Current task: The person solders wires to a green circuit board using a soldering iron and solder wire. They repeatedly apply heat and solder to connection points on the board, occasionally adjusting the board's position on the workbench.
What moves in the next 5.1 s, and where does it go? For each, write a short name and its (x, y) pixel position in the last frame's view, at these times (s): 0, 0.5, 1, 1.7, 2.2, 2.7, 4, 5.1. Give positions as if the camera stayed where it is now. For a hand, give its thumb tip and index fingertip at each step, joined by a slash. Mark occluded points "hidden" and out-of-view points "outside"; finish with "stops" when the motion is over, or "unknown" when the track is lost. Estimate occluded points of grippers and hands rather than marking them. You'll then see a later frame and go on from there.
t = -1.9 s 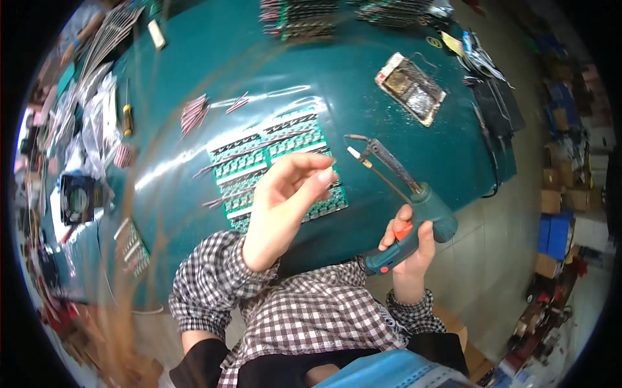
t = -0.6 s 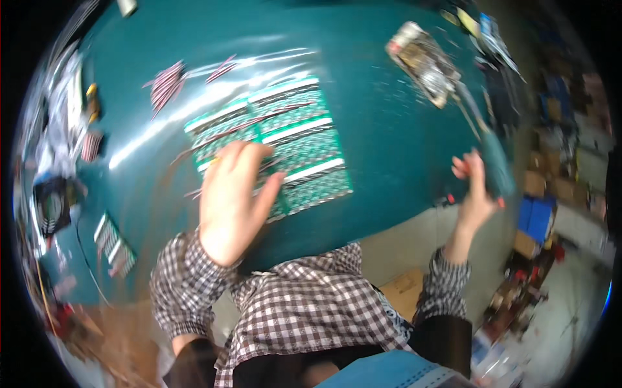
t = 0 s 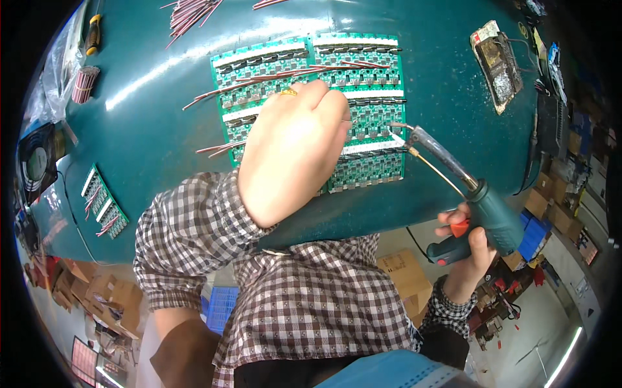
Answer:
green soldering gun: (488, 205) (474, 197) (470, 195) (466, 197) (464, 196) (463, 195) (464, 197) (482, 196)
right hand: (477, 230)/(467, 198) (464, 221)/(451, 199) (454, 224)/(447, 200) (447, 228)/(444, 201) (444, 227)/(444, 201) (442, 226)/(443, 201) (445, 226)/(442, 201) (463, 221)/(458, 199)

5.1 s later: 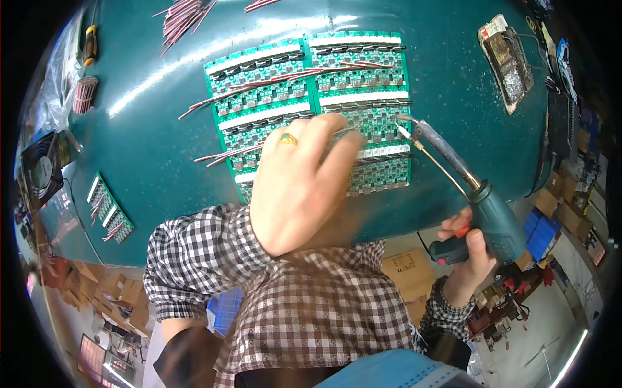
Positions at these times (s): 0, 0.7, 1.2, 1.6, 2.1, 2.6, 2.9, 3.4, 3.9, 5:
green soldering gun: (490, 205) (474, 203) (473, 204) (471, 206) (469, 206) (468, 206) (467, 206) (469, 207) (467, 206) (494, 163)
left hand: (336, 156)/(355, 135) (338, 131)/(342, 126) (340, 130)/(343, 124) unknown
right hand: (469, 231)/(465, 207) (453, 234)/(453, 205) (450, 235)/(452, 207) (447, 236)/(451, 208) (443, 235)/(448, 213) (443, 234)/(446, 213) (442, 235)/(447, 215) (443, 237)/(448, 212) (444, 237)/(446, 209) (498, 185)/(465, 170)

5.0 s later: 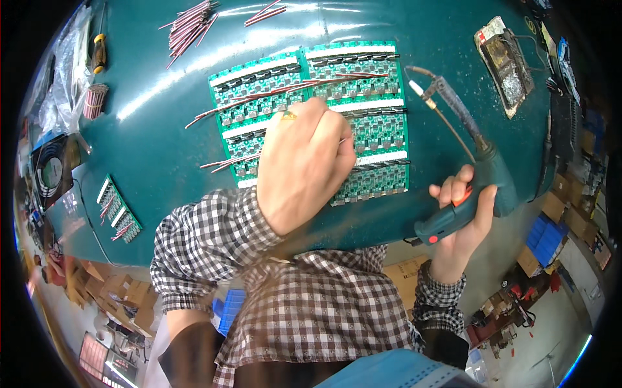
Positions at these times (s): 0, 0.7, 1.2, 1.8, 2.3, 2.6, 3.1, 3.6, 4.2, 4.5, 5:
green soldering gun: (493, 167) (445, 145) (482, 162) (463, 177) (480, 157) (487, 167) (494, 174) (500, 189) (448, 163) (489, 190) (491, 209)
green circuit board panel: (314, 123) (299, 136) (288, 135) stops
short red and white wire: (345, 139) (317, 137) (317, 137) (317, 137) (317, 137) (317, 137) (317, 137) (317, 137) hidden hidden hidden
short red and white wire: hidden hidden hidden hidden hidden hidden (231, 45) (244, 97) (358, 200) (301, 150) hidden
left hand: (336, 144)/(341, 132) (316, 175)/(309, 115) (319, 143)/(313, 111) (323, 109)/(336, 102) (212, 58)/(203, 47) (219, 40)/(210, 40) (229, 47)/(217, 46) (268, 100)/(262, 94) (359, 207)/(362, 200) (296, 158)/(290, 153) (324, 139)/(319, 138)
right hand: (497, 189)/(464, 174) (452, 169)/(414, 155) (485, 189)/(446, 170) (458, 206)/(428, 182) (481, 179)/(452, 164) (485, 186)/(459, 171) (492, 195)/(466, 178) (496, 211)/(469, 186) (383, 197)/(408, 159) (468, 217)/(456, 182) (475, 238)/(466, 197)

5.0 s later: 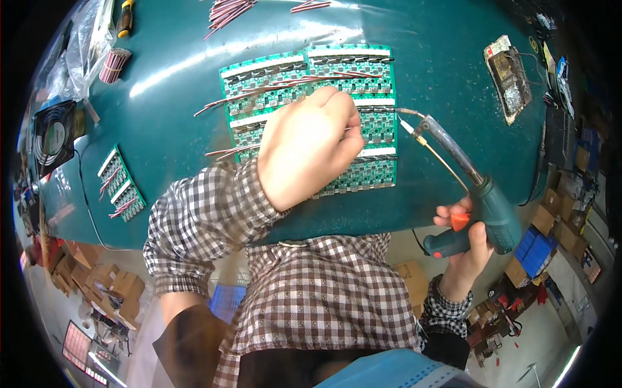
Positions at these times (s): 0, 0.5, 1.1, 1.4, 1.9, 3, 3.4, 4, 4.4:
green soldering gun: (492, 201) (480, 204) (474, 199) (473, 197) stops
right hand: (479, 226)/(469, 191) (467, 226)/(458, 202) (453, 226)/(452, 202) stops

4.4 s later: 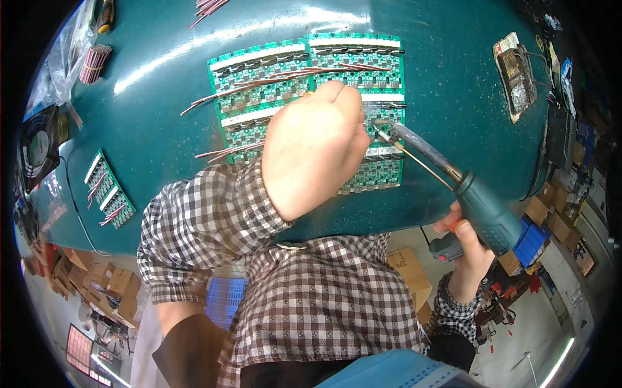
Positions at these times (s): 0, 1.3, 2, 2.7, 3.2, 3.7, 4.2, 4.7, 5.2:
green soldering gun: (477, 196) (474, 201) (471, 200) (469, 201) (472, 202) (470, 201) (475, 202) (562, 251) (558, 231)
right hand: (455, 222)/(457, 200) (453, 226)/(454, 202) (447, 224)/(452, 203) (444, 224)/(450, 202) (447, 224)/(453, 204) (443, 224)/(451, 203) (450, 227)/(454, 203) (545, 259)/(544, 230) (538, 206)/(537, 192)

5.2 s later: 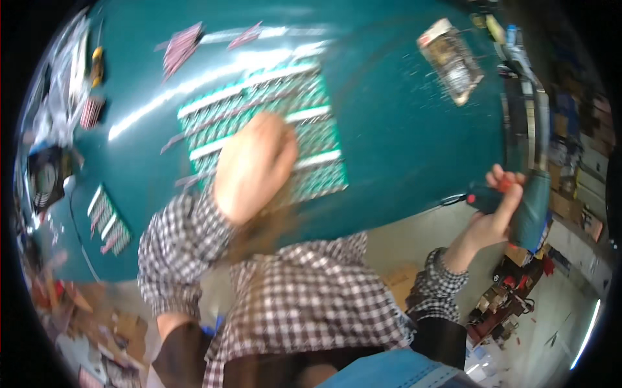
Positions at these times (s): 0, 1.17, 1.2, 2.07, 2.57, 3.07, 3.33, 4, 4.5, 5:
green soldering gun: (535, 192) (415, 204) stops
right hand: (505, 174)/(501, 162) (390, 227)/(396, 208) (390, 227)/(396, 207) (382, 236)/(405, 200) (389, 229)/(399, 202) (392, 228)/(401, 203) (393, 229)/(400, 203) (386, 230)/(398, 201) (387, 229)/(398, 203) (381, 236)/(402, 204)

